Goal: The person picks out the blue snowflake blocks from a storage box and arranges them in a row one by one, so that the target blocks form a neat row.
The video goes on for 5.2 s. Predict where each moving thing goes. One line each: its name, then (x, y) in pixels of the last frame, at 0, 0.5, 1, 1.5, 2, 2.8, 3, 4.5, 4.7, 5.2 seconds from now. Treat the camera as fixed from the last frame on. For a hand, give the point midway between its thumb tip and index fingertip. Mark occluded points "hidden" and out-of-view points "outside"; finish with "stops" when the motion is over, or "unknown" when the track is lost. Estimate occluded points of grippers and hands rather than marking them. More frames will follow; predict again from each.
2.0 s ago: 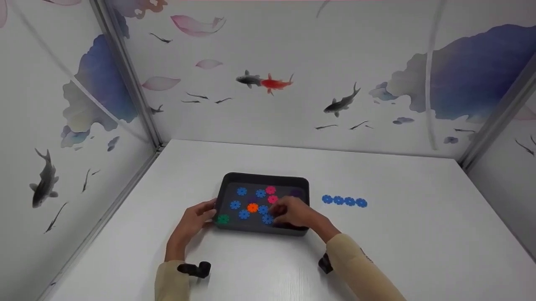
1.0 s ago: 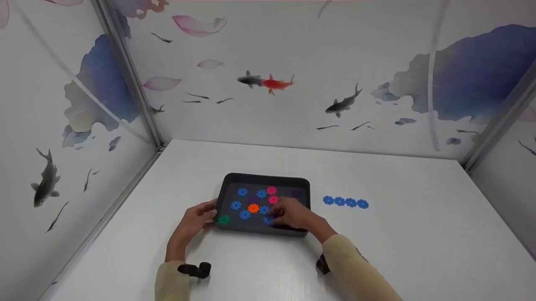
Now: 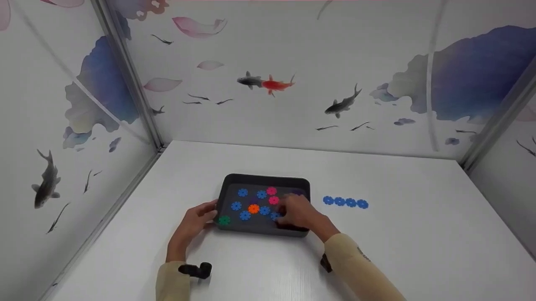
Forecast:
blue snowflake block: (276, 216) (285, 201) (309, 195) (332, 194) (357, 196) (374, 204) stops
right hand: (279, 216) (291, 203) (314, 198) (334, 198) (359, 198) (377, 206) (376, 207) (303, 184) (293, 186) (276, 197)

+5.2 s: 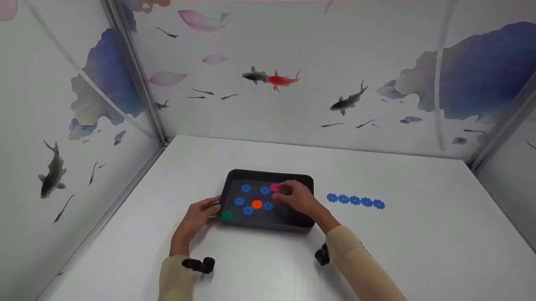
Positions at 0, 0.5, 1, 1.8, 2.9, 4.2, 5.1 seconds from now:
blue snowflake block: (268, 206) (268, 206) (268, 206) (267, 208) (267, 209) (318, 185) (362, 191)
right hand: (280, 193) (274, 203) (271, 207) (270, 207) (270, 210) (321, 186) (364, 193)

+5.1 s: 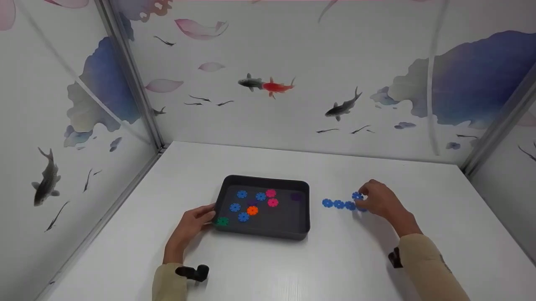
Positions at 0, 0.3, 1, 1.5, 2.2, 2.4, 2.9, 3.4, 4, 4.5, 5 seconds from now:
blue snowflake block: (357, 196) (371, 200) (386, 211) stops
right hand: (359, 199) (372, 202) (390, 214) (383, 206) (318, 184) (301, 185) (279, 194) (272, 193) (267, 193) stops

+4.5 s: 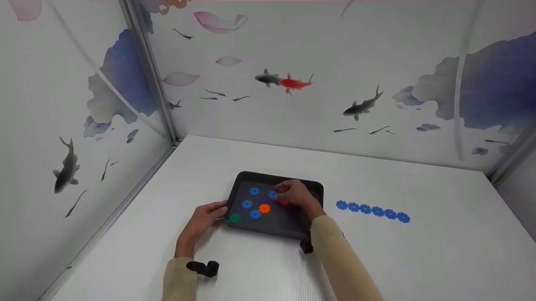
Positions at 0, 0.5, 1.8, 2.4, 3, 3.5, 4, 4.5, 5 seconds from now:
blue snowflake block: (273, 195) (273, 195) (273, 196) (273, 197) (273, 196) (274, 190) (285, 185) (300, 188) (315, 192)
right hand: (279, 193) (278, 194) (277, 197) (278, 197) (277, 197) (278, 191) (288, 188) (305, 191) (318, 194)

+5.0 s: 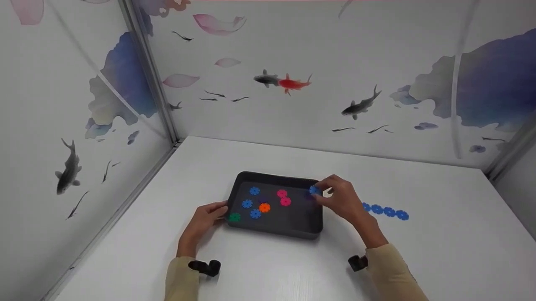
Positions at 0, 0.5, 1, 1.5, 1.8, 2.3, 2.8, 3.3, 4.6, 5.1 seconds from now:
blue snowflake block: (315, 191) (350, 185) (386, 184) (412, 195) (414, 204) (415, 215) stops
right hand: (317, 193) (353, 187) (388, 187) (413, 196) (415, 206) (417, 216) (417, 218) (413, 198) (327, 193) (293, 198)

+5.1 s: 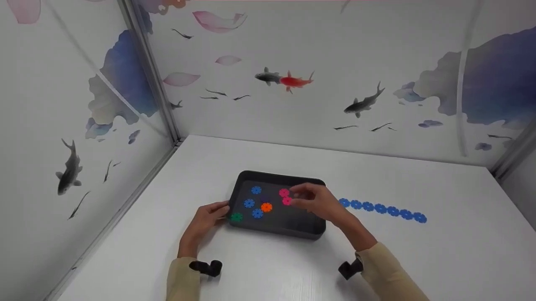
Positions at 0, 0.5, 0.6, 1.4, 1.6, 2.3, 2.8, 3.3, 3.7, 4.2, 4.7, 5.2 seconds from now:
blue snowflake block: (257, 213) (257, 213) (257, 213) (257, 213) (257, 213) (257, 213) (256, 215) (257, 215) (258, 214) (260, 211) (272, 201) (295, 197)
right hand: (295, 198) (274, 194) (269, 196) (261, 211) (260, 213) (259, 214) (258, 214) (260, 215) (260, 216) (263, 211) (277, 203) (299, 199)

